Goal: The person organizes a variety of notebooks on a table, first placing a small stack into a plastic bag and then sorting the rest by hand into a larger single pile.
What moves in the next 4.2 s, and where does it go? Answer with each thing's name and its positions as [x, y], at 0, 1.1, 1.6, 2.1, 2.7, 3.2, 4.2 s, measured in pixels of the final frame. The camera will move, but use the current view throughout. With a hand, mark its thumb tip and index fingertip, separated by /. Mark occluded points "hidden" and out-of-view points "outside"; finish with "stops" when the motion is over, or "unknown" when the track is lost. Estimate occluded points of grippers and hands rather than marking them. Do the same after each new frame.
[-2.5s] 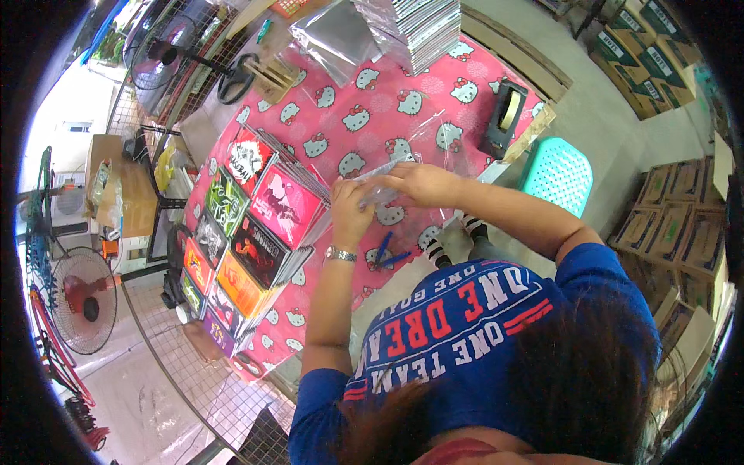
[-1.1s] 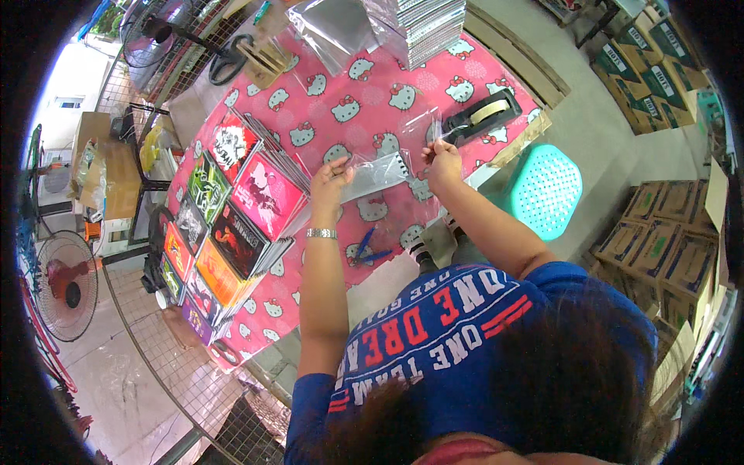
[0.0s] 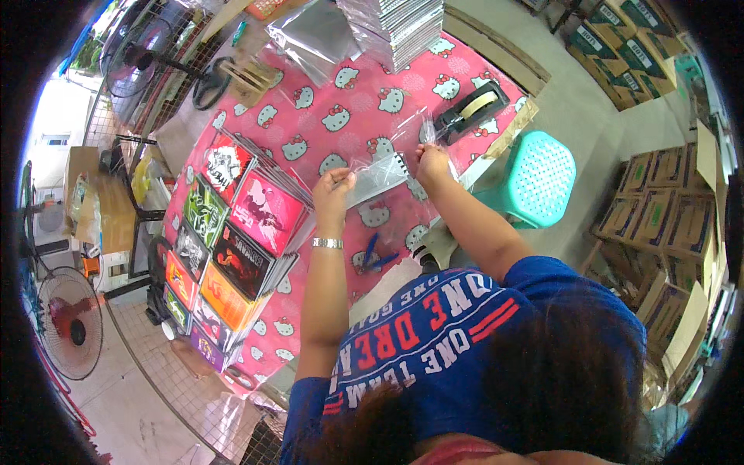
stack of spiral notebooks in clear plastic bag: [374, 179] [372, 181] [370, 187] [378, 200] stops
left hand: [352, 176]/[347, 169] [350, 181]/[342, 172] [348, 184]/[342, 178] [377, 240]/[371, 233] [312, 229]/[314, 215] [385, 234]/[366, 211] [327, 236]/[326, 219]
right hand: [425, 140]/[426, 142] [352, 166]/[357, 156] [357, 177]/[343, 155] [434, 191]/[408, 157] [433, 149]/[427, 167] [407, 214]/[390, 194] [415, 235]/[385, 214]

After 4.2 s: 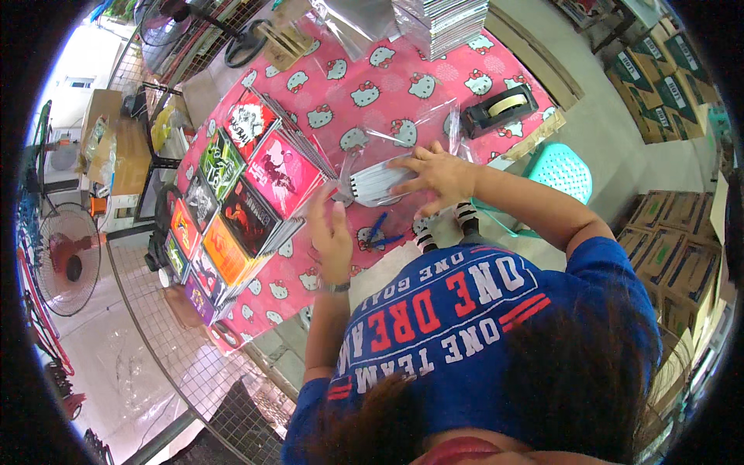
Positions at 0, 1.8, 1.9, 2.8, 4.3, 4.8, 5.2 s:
left hand: [337, 204]/[338, 188] [420, 213]/[411, 181] [420, 213]/[412, 181] [376, 171]/[375, 163] [374, 173]/[370, 167] [374, 169]/[366, 161] [356, 182]/[349, 177]
right hand: [424, 219]/[398, 193] [395, 178]/[398, 165] [397, 179]/[401, 166] [385, 159]/[370, 132] [506, 118]/[506, 122] [379, 140]/[386, 137] [421, 168]/[410, 150]

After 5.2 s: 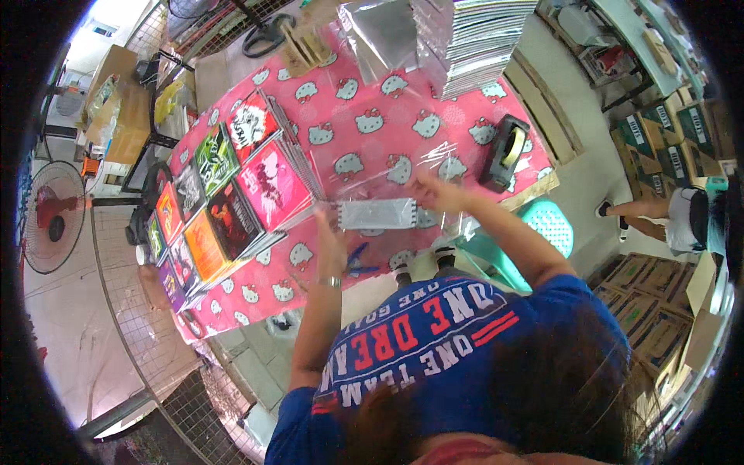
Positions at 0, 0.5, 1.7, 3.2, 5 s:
stack of spiral notebooks in clear plastic bag: [377, 214] [455, 10] hidden outside outside
empty clear plastic bag: [413, 180] [413, 180] [417, 187] [354, 160] [351, 190]
left hand: [344, 209]/[338, 202] [337, 302]/[468, 193] [396, 219]/[392, 206] [386, 181]/[365, 162] [146, 360]/[121, 364]
right hand: [409, 208]/[403, 188] outside [462, 215]/[438, 181] [371, 130]/[362, 120] [387, 188]/[382, 173]

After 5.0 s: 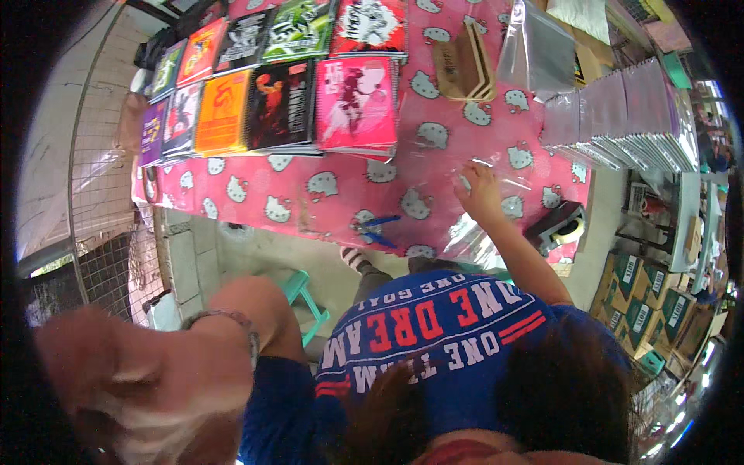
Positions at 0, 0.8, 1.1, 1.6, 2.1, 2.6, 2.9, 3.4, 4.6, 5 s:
navy and green badminton notebook: [167, 67] [167, 67] [167, 67] [178, 69] [111, 123] [182, 196] [174, 202] [174, 177] hidden hidden
orange-red volleyball notebook: [202, 50] [202, 50] [202, 50] [208, 51] [167, 50] [132, 226] [180, 198] [179, 200] hidden [149, 173]
purple Track & Field notebook: [152, 133] [152, 133] [152, 133] [152, 133] [152, 133] [177, 157] [162, 149] [157, 132] stops
black and grey jiujitsu notebook: [243, 41] [243, 41] [243, 41] [243, 41] [243, 41] [243, 41] [243, 41] [243, 41] [257, 42] [130, 132]
green soccer notebook: [300, 28] [300, 28] [300, 28] [300, 28] [300, 28] [300, 28] [300, 28] [300, 28] [321, 30] [313, 26]
right hand: [458, 185]/[463, 169] [278, 114]/[279, 105] [188, 88]/[193, 77] [191, 67]/[207, 57] [182, 53]/[193, 46] [162, 214]/[155, 212] [209, 196]/[202, 195] [204, 198]/[198, 200] [293, 35]/[311, 28] [281, 46]/[296, 37]

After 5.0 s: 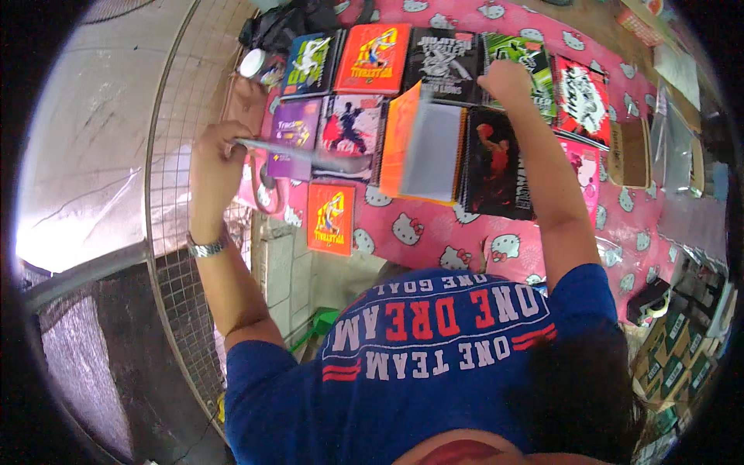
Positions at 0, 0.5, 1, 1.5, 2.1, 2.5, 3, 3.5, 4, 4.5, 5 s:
black and grey jiujitsu notebook: [296, 152] [340, 216] [321, 187] hidden hidden hidden hidden hidden hidden hidden hidden
green soccer notebook: [520, 72] [454, 37] [338, 218] [333, 210] [328, 212] [328, 212] hidden hidden hidden hidden hidden
red and white baseball notebook: [582, 100] [582, 100] [582, 100] [586, 101] [430, 136] [410, 214] hidden hidden hidden hidden hidden
pink tennis notebook: [582, 177] [582, 177] [582, 177] [582, 177] [574, 181] [573, 179] [322, 220] [313, 227] [313, 227] hidden hidden
orange gymnastics notebook: [421, 149] [421, 149] [421, 149] [421, 149] [421, 149] [421, 149] [421, 149] [421, 149] [438, 146] hidden hidden
black basketball notebook: [498, 163] [498, 163] [498, 163] [498, 163] [498, 163] [498, 163] [498, 163] [505, 168] [507, 163] [297, 215] [329, 220]
left hand: [249, 146]/[253, 129] [339, 226]/[326, 205] [328, 226]/[316, 206] [326, 227]/[307, 206] [399, 161]/[406, 151] [378, 215]/[368, 192] [312, 200]/[306, 188] [332, 197]/[310, 184] [423, 134]/[399, 103] [310, 212]/[308, 196] [332, 214]/[315, 194]
right hand: [481, 82]/[494, 74] [473, 66]/[482, 45] [355, 225]/[348, 220] [580, 96]/[598, 97] [548, 169]/[569, 157] [563, 188]/[575, 171] [351, 239]/[337, 235] [465, 178]/[476, 157] [481, 195]/[497, 154] [345, 225]/[332, 215] [367, 173]/[360, 157]

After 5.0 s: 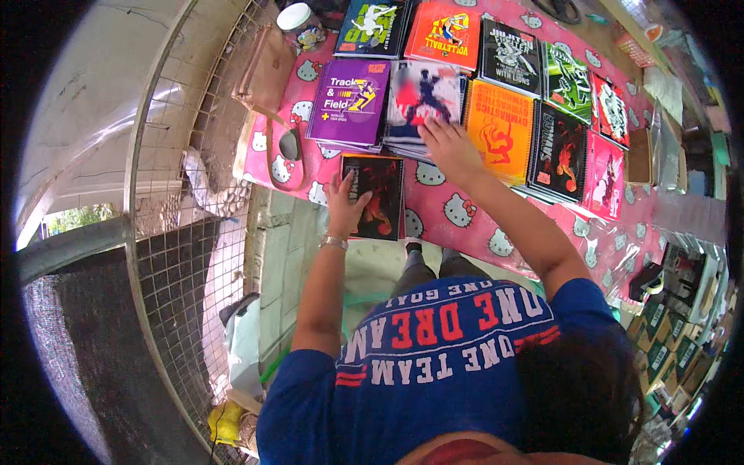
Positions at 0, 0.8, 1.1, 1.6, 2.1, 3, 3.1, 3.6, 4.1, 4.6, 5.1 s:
purple Track & Field notebook: [350, 101] [297, 154] [349, 208] [374, 204] [353, 186] hidden hidden hidden hidden hidden hidden
white and navy karate notebook: [423, 102] [369, 205] [390, 205] hidden hidden hidden hidden hidden hidden hidden hidden
navy and green badminton notebook: [373, 26] [373, 26] [373, 26] [366, 31] [407, 163] [348, 177] [346, 176] [393, 158] [393, 158] hidden hidden
orange-red volleyball notebook: [444, 34] [444, 34] [444, 34] [444, 34] [444, 34] [380, 206] [378, 206] [395, 198] [395, 198] hidden hidden
black and grey jiujitsu notebook: [511, 57] [511, 57] [511, 57] [511, 57] [511, 57] [511, 57] [511, 57] [495, 54] [489, 45] [357, 166] hidden
green soccer notebook: [567, 81] [567, 81] [567, 81] [567, 81] [567, 81] [567, 81] [567, 81] [567, 81] [561, 64] [414, 181] [370, 195]
left hand: [369, 193]/[350, 169] [356, 203]/[336, 181] [304, 199]/[320, 185] [368, 208]/[352, 184] [379, 189]/[385, 168] [361, 205]/[342, 180] [361, 205]/[342, 179] [443, 74]/[445, 75] [487, 56]/[468, 39] [378, 195]/[367, 172] [356, 212]/[332, 181]
right hand: [433, 146]/[429, 128] [322, 162]/[296, 152] [368, 163]/[358, 166] [382, 53]/[378, 49] [383, 91]/[370, 72] [402, 150]/[405, 140] [427, 109]/[436, 101] [520, 57]/[537, 64] [572, 80]/[585, 80] [432, 181]/[447, 157] [399, 194]/[404, 176]

